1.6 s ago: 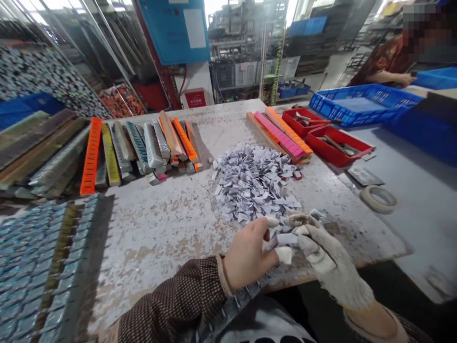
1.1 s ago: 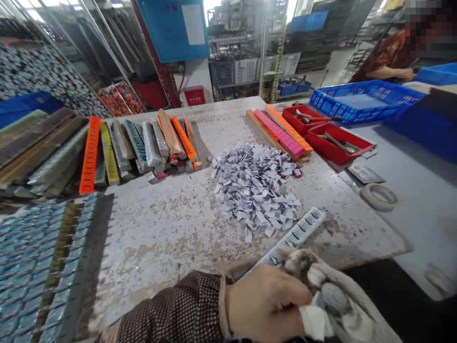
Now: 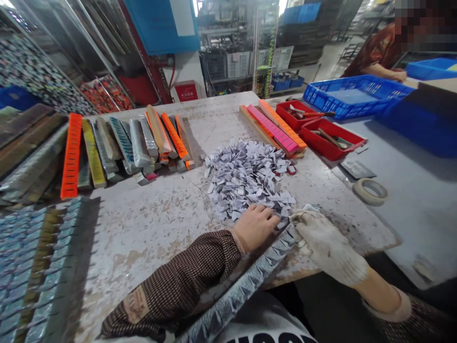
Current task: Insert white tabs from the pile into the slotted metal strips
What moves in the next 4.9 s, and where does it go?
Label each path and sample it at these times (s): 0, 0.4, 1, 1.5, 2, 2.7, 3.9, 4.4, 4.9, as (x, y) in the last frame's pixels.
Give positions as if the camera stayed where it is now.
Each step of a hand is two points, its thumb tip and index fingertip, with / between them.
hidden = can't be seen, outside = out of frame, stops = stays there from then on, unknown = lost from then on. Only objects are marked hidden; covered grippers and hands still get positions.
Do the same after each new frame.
slotted silver metal strip: (246, 284) (246, 286) (237, 293) (232, 301) (281, 249) (243, 282) (236, 291) hidden hidden
small white tab: hidden (263, 223) (279, 244) (290, 254) (292, 273) hidden hidden hidden hidden
small white tab: hidden hidden hidden hidden hidden hidden (281, 248) (296, 269) (299, 272)
left hand: (272, 225)/(272, 225) (257, 232)/(262, 230) (273, 252)/(278, 249) (298, 269)/(264, 272) (294, 274)/(266, 283) (252, 221)/(254, 217) (274, 255)/(258, 263) (291, 270)/(266, 279) (288, 275)/(269, 270)
right hand: (301, 233)/(289, 224) (293, 233)/(286, 232) (286, 229)/(276, 229) (298, 249)/(289, 239) (297, 268)/(290, 246) (298, 236)/(294, 237) (290, 245)/(281, 238) unknown

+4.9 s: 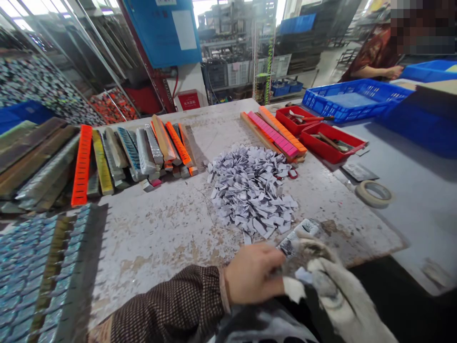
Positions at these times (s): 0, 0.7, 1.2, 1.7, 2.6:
slotted silver metal strip: hidden (251, 285) (253, 283) (237, 305) (276, 255)
small white tab: hidden hidden (265, 237) (279, 249) (300, 287)
left hand: (292, 279)/(273, 274) (253, 229)/(251, 223) (264, 242)/(261, 239) (272, 257)/(267, 252) (295, 292)/(282, 301)

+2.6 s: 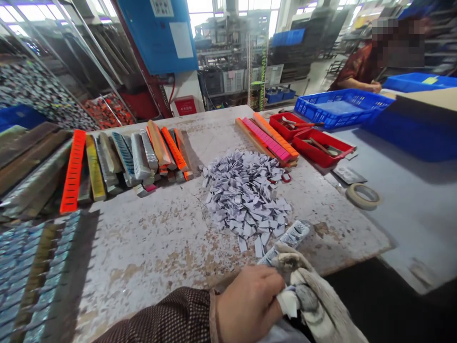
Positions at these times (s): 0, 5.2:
slotted silver metal strip: (270, 258) (31, 312)
slotted silver metal strip: (139, 155) (88, 166)
left hand: (288, 296)/(276, 306) (113, 197)/(96, 181)
right hand: (295, 273)/(284, 255) (299, 250)/(293, 237)

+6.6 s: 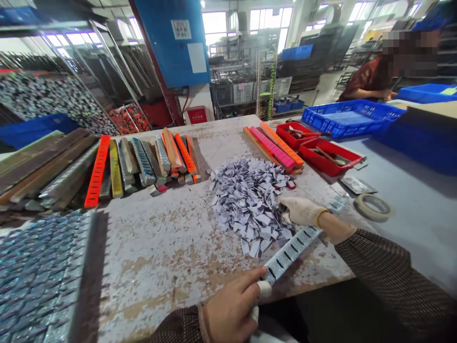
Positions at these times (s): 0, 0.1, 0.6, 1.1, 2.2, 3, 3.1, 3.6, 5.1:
slotted silver metal strip: (296, 245) (300, 246) (297, 254) (295, 249) (305, 256) (297, 260) stops
small white tab: hidden hidden hidden (254, 250) outside (251, 303) (252, 303) (252, 304) hidden
left hand: (245, 322)/(269, 298) (247, 321)/(271, 295) (264, 314)/(274, 284) (247, 250)/(254, 255) outside (252, 321)/(246, 310) (254, 323)/(247, 314) (255, 323)/(248, 308) outside
right hand: (279, 215)/(281, 209) (279, 220)/(280, 213) (276, 230)/(268, 223) (262, 240)/(259, 232) (295, 330)/(283, 314) (263, 306)/(253, 299) (260, 305)/(251, 296) (256, 301)/(250, 298) (280, 325)/(274, 316)

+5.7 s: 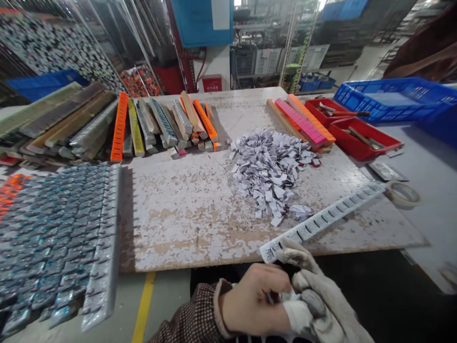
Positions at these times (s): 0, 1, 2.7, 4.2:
small white tab: (294, 296) (268, 250) hidden hidden
left hand: (317, 314)/(276, 307) (274, 268)/(264, 251) (329, 302)/(286, 294) (270, 218)/(271, 216)
right hand: (300, 281)/(286, 259) (283, 246)/(276, 242) (318, 259)/(310, 259) (306, 236)/(309, 238)

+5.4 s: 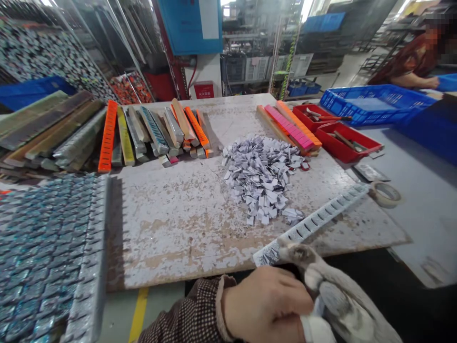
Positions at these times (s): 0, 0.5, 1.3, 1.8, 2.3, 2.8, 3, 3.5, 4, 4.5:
small white tab: (318, 307) (306, 286) hidden hidden hidden hidden hidden hidden hidden hidden
small white tab: hidden hidden hidden (291, 242) (326, 301) (319, 260) hidden hidden hidden hidden
small white tab: hidden hidden hidden hidden hidden hidden hidden (287, 213) (295, 237) (310, 255)
left hand: (331, 335)/(290, 325) (318, 303)/(288, 306) (257, 219)/(260, 218) (298, 250)/(284, 242) (342, 322)/(298, 315) (302, 252)/(297, 251) (286, 213)/(293, 207) (274, 213)/(283, 212) (288, 237)/(290, 241) (318, 261)/(287, 269)
right hand: (315, 272)/(308, 260) (306, 275)/(294, 256) (294, 236)/(288, 232) (301, 243)/(293, 234) (325, 292)/(318, 271) (326, 258)/(318, 256) (309, 237)/(310, 238) (305, 232)/(295, 226) (307, 233)/(297, 226) (319, 251)/(310, 238)

